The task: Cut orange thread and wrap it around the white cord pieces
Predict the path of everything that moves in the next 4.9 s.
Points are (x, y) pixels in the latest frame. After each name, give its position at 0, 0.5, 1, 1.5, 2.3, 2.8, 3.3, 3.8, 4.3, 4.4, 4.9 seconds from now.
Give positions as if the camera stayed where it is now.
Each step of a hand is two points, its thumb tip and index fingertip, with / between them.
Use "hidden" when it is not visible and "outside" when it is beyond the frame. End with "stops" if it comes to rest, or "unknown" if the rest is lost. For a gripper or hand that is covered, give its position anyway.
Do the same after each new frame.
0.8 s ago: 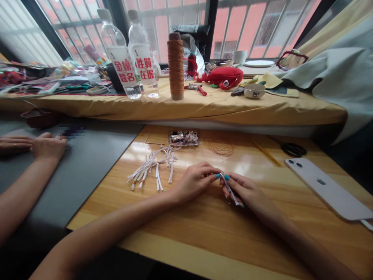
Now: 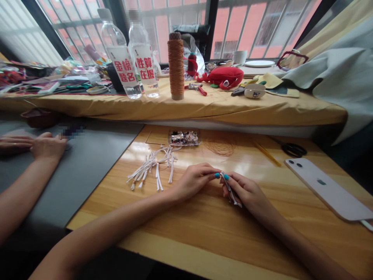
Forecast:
small bunch of white cord pieces: (230, 190) (230, 189) (230, 191) (231, 189) (234, 197) (232, 194) (232, 193) (231, 194) (228, 190) (227, 186) (221, 181)
left hand: (217, 175)/(224, 175) (218, 175)/(224, 175) (219, 177)/(221, 179) (219, 176)/(221, 180) (216, 183)/(220, 183) (217, 177)/(221, 178) (220, 181)/(222, 180) (218, 178)/(218, 180) (218, 175)/(218, 181) (217, 172)/(218, 181) (219, 176)/(214, 181)
right hand: (224, 176)/(221, 186) (225, 177)/(223, 187) (223, 179)/(223, 189) (224, 180)/(222, 190) (221, 183)/(225, 194) (222, 180)/(222, 190) (222, 180)/(223, 193) (222, 180)/(221, 192) (221, 181)/(221, 192) (221, 181)/(223, 194) (220, 183)/(215, 184)

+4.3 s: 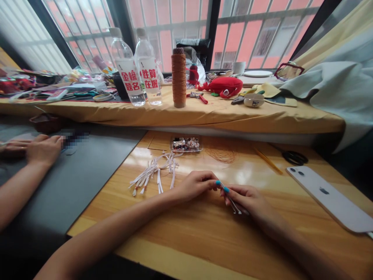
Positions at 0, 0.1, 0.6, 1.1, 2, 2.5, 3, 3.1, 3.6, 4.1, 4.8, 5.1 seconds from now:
small bunch of white cord pieces: (230, 198) (228, 194) (223, 189) (224, 198) (222, 206) (231, 185) (229, 190) (229, 187) (228, 185) (225, 186) stops
left hand: (219, 182)/(219, 188) (218, 179)/(219, 189) (221, 183)/(215, 188) (217, 185)/(213, 189) (220, 193)/(214, 193) (221, 202)/(230, 196) (219, 201)/(229, 197) (220, 199)/(227, 196) (224, 193)/(225, 193) (220, 191)/(218, 190) (217, 191)/(216, 191) (218, 190)/(214, 191)
right hand: (223, 189)/(223, 200) (223, 189)/(225, 202) (222, 191)/(216, 191) (223, 189)/(212, 187) (219, 198)/(213, 206) (228, 185)/(223, 184) (229, 186)/(220, 180) (228, 185)/(220, 179) (226, 185)/(220, 180) (223, 187)/(216, 181) (222, 190)/(215, 187) (221, 187)/(218, 192)

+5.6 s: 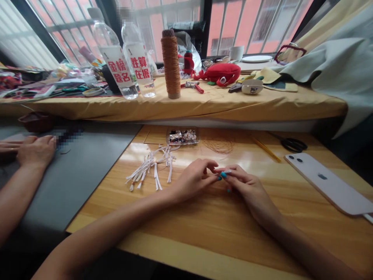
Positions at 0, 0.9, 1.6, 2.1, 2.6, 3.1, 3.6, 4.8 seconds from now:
small bunch of white cord pieces: (223, 172) (223, 174) (224, 176) (223, 180) (221, 179) (220, 177) (222, 178) (226, 184)
left hand: (218, 177)/(218, 169) (218, 176)/(219, 180) (218, 179)/(217, 183) (215, 182)/(217, 186) (217, 181)/(217, 181) (214, 172)/(213, 182) (216, 176)/(217, 175) (217, 182)/(220, 182)
right hand: (223, 175)/(216, 172) (225, 172)/(220, 167) (223, 173)/(216, 173) (223, 174)/(219, 177) (224, 175)/(220, 177) (224, 178)/(214, 175) (224, 179)/(226, 190) (225, 185)/(231, 196)

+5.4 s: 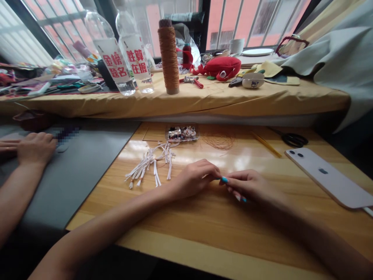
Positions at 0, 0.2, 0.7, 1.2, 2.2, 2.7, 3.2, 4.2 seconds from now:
small bunch of white cord pieces: (226, 181) (223, 174) (221, 174) (224, 169) (223, 170) (218, 172) (217, 173) (222, 175)
left hand: (217, 176)/(219, 180) (220, 176)/(220, 169) (219, 178)/(219, 174) (216, 176)/(217, 172) (216, 172)/(219, 175) (220, 180)/(218, 161) (221, 180)/(218, 170) (218, 177)/(219, 175)
right hand: (222, 180)/(225, 192) (225, 176)/(221, 183) (227, 176)/(217, 177) (223, 171)/(216, 176) (222, 170)/(218, 175) (218, 175)/(212, 178) (217, 174)/(214, 181) (223, 174)/(228, 188)

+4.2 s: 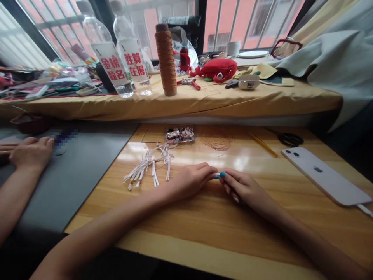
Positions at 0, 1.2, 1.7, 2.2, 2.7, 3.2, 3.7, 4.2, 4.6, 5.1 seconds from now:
small bunch of white cord pieces: (219, 175) (218, 173) (218, 173) (239, 172) (221, 166) (220, 172) (218, 176) (219, 174) (218, 175) (217, 172)
left hand: (216, 177)/(217, 175) (214, 173)/(214, 183) (213, 173)/(212, 182) (199, 152)/(204, 156) (211, 165)/(211, 172) (213, 174)/(213, 180) (215, 173)/(222, 167) (214, 171)/(220, 167) (215, 171)/(225, 167) (212, 170)/(218, 157)
right hand: (220, 174)/(225, 188) (223, 169)/(220, 176) (221, 169)/(219, 173) (236, 160)/(237, 159) (221, 170)/(216, 173) (216, 178)/(216, 186) (217, 180)/(223, 194) (215, 179)/(216, 187) (212, 181)/(210, 187) (221, 168)/(213, 163)

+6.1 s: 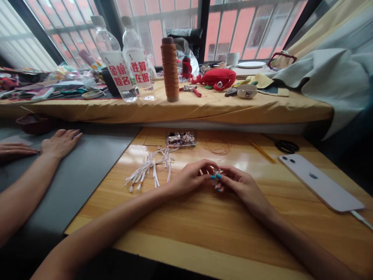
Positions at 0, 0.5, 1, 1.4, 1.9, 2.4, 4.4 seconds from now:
small bunch of white cord pieces: (217, 179) (222, 173) (224, 174) (218, 175) (216, 174) (212, 169) (301, 115)
left hand: (212, 177)/(218, 169) (208, 170)/(215, 164) (217, 188)/(217, 188) (215, 179)/(219, 177) (214, 176)/(216, 180) (210, 169)/(213, 174) (161, 130)/(163, 137)
right hand: (218, 176)/(213, 170) (227, 166)/(227, 166) (231, 164)/(231, 164) (220, 173)/(217, 170) (220, 173)/(217, 166) (219, 179)/(216, 169) (309, 138)/(304, 142)

